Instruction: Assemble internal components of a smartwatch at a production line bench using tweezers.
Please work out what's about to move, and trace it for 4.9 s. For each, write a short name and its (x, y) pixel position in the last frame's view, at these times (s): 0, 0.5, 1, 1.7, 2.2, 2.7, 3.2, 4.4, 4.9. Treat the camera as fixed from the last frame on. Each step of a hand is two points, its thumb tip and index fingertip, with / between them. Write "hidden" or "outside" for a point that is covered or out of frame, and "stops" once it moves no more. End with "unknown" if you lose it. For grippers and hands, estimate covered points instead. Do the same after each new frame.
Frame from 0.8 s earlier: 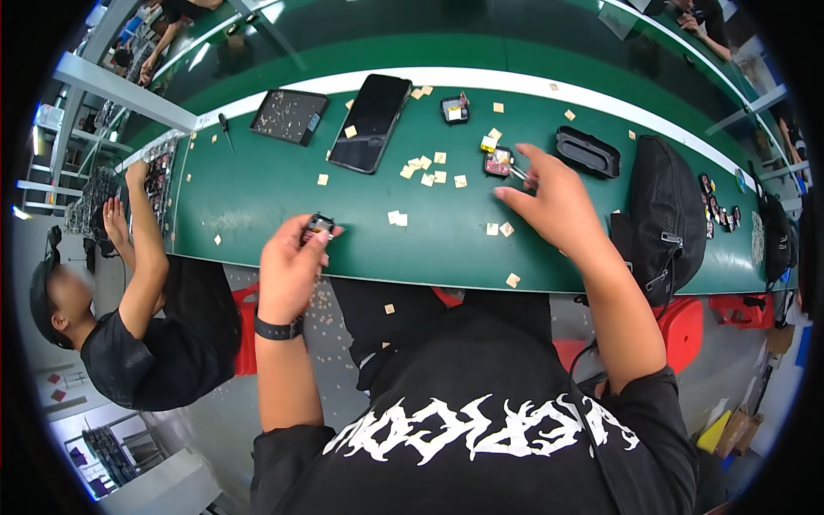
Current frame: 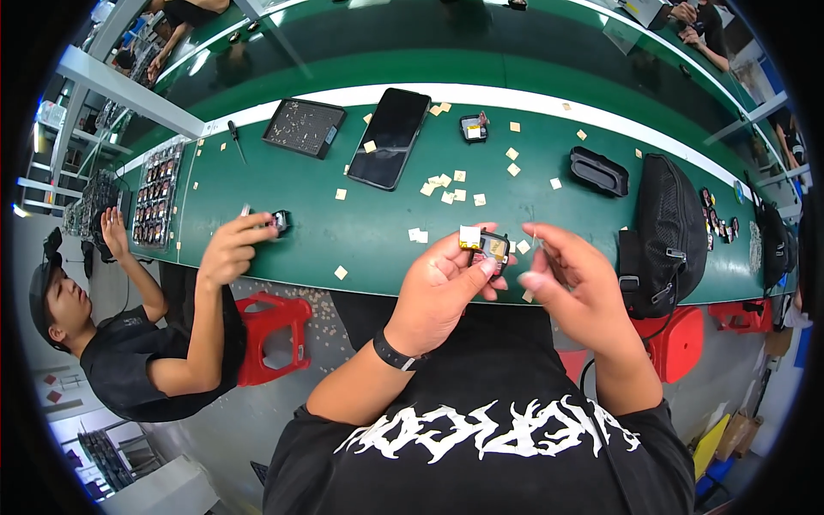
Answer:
black smartwatch case with red circuit board and battery: (489, 248) (493, 262) (510, 273) (509, 291) (523, 286) (534, 289) (541, 290) (525, 311) (531, 326)
metal tweezers: (537, 245) (554, 293) (567, 340) (541, 308) (546, 305) (552, 303) hidden (572, 340) (554, 347)
small yellow adhesive backing square: hidden hidden hidden (542, 289) (564, 293) (575, 299) (566, 305) hidden (514, 277)
left hand: (489, 261)/(496, 226) (496, 277)/(501, 237) (492, 297)/(523, 241) (499, 314)/(531, 264) (516, 304)/(535, 263) (524, 303)/(544, 272) (527, 308)/(555, 274) (499, 336)/(534, 277) (496, 352)/(539, 296)
right hand: (518, 287)/(523, 245) (547, 273)/(538, 303) (558, 303)/(555, 296) (555, 306)/(560, 296) (547, 304)/(550, 280) (548, 316)/(557, 304) (543, 312)/(551, 302) (585, 341)/(596, 322) (576, 351)/(576, 333)

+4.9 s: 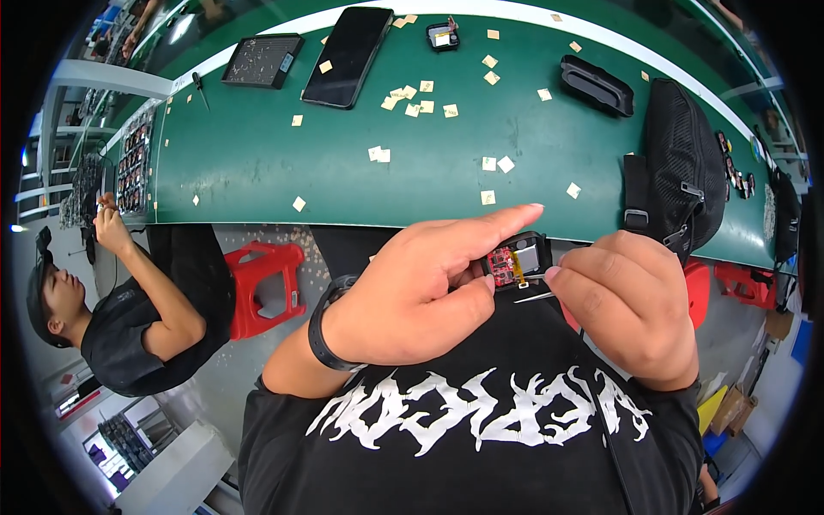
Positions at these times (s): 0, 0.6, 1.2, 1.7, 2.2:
black smartwatch case with red circuit board and battery: (515, 260) (515, 264) (512, 275) (511, 264) (493, 260)
metal tweezers: (538, 287) (530, 295) (522, 306) (527, 295) (518, 297)
left hand: (464, 290)/(520, 220) (483, 296)/(527, 222) (473, 300)/(526, 240) (484, 287)/(526, 233) (449, 286)/(503, 223)
right hand: (569, 294)/(567, 270) (568, 306)/(561, 276) (561, 316)/(550, 289) (560, 308)/(559, 285) (549, 305)/(548, 282)

